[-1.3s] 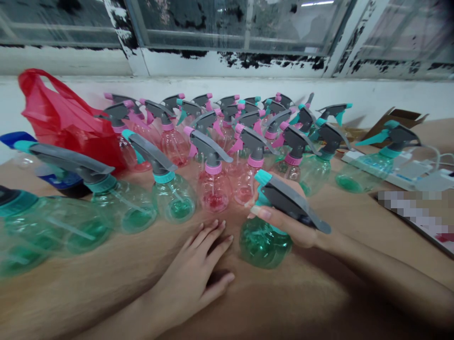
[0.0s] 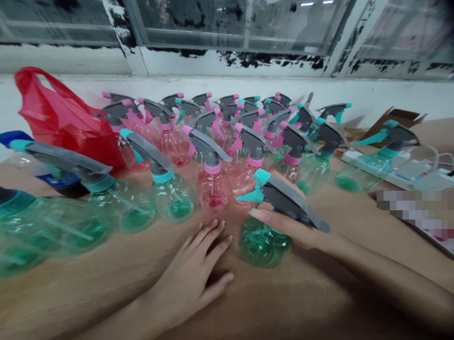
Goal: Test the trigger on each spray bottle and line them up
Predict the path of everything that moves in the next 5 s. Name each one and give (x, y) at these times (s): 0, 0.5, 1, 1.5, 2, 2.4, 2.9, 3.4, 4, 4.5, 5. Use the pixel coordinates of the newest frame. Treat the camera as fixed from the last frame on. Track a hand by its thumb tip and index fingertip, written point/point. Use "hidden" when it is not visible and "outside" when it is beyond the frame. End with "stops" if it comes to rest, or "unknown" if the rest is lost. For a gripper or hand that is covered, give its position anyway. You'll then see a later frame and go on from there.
green spray bottle with grey and teal trigger: (267, 227) (267, 226) (267, 226) (267, 227) (267, 227) (268, 228) (274, 230) (321, 229) (358, 173) (345, 160) (347, 159)
left hand: (229, 273)/(233, 239) (229, 273)/(232, 240) (229, 273)/(232, 239) (229, 273)/(232, 239) (229, 273)/(233, 240) (229, 273)/(231, 239) (227, 269)/(231, 237) (255, 268)/(258, 241) (333, 243)/(336, 226) (340, 235)/(342, 218) (361, 217)/(360, 204)
right hand: (250, 216)/(251, 199) (251, 215)/(253, 199) (252, 215)/(252, 199) (252, 215)/(254, 198) (249, 210)/(265, 211) (251, 215)/(252, 197) (250, 234)/(248, 199) (311, 252)/(306, 197) (358, 175)/(366, 161) (342, 158)/(350, 146) (398, 157)/(390, 160)

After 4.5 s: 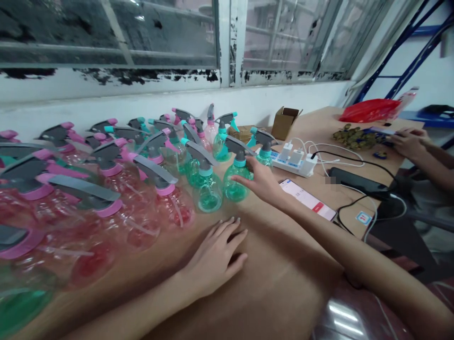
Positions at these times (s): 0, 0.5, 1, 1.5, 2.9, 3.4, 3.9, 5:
green spray bottle with grey and teal trigger: (263, 154) (263, 154) (265, 161) (219, 274) hidden hidden hidden hidden
left hand: (244, 255)/(247, 234) (262, 225)/(262, 210) (262, 224)/(264, 211) (227, 274)/(215, 250) outside outside/(77, 338) outside/(78, 338) outside/(90, 331)
right hand: (230, 177)/(239, 161) (266, 167)/(268, 168) (262, 149)/(263, 150) (221, 228)/(232, 214) outside unknown

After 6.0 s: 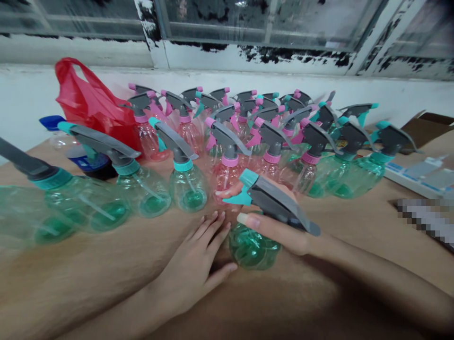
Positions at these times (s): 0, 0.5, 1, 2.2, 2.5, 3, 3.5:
right hand: (240, 225)/(232, 202) (239, 223)/(229, 201) (240, 218)/(245, 215) (236, 219)/(227, 200) (236, 219)/(226, 197) (237, 217)/(234, 198) (236, 215)/(229, 197)

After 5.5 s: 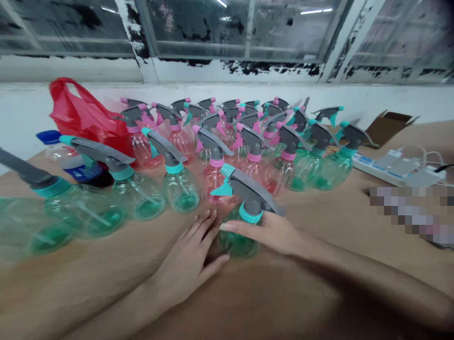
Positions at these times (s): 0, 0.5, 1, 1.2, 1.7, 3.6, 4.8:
green spray bottle with grey and teal trigger: hidden (346, 214) (387, 173) (379, 166) (366, 156) hidden hidden
left hand: (226, 254)/(224, 220) (276, 255)/(278, 228) (350, 228)/(351, 213) (349, 227)/(351, 212) (345, 228)/(351, 212) outside unknown

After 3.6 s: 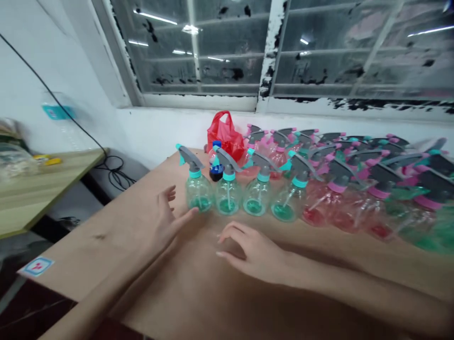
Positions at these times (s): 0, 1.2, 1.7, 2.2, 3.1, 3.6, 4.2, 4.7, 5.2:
green spray bottle with grey and teal trigger: (198, 186) hidden hidden (398, 259) (409, 243) (407, 242) (407, 243) (414, 242) (410, 243)
right hand: (224, 253)/(221, 245) (246, 237)/(237, 215) (305, 260)/(294, 216) (399, 225)/(401, 214) (390, 227)/(388, 218) (390, 228)/(373, 217) (388, 230)/(367, 209) (397, 228)/(386, 217) (387, 226)/(370, 210)

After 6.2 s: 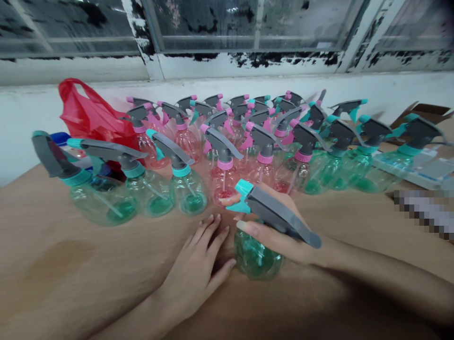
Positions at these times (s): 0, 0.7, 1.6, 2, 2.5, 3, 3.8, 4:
right hand: (239, 231)/(239, 215) (239, 226)/(241, 222) (241, 229)/(235, 213) (241, 230)/(238, 214) (240, 229)/(236, 212) (242, 230)/(238, 214) (240, 230)/(237, 215) (241, 227)/(245, 223)

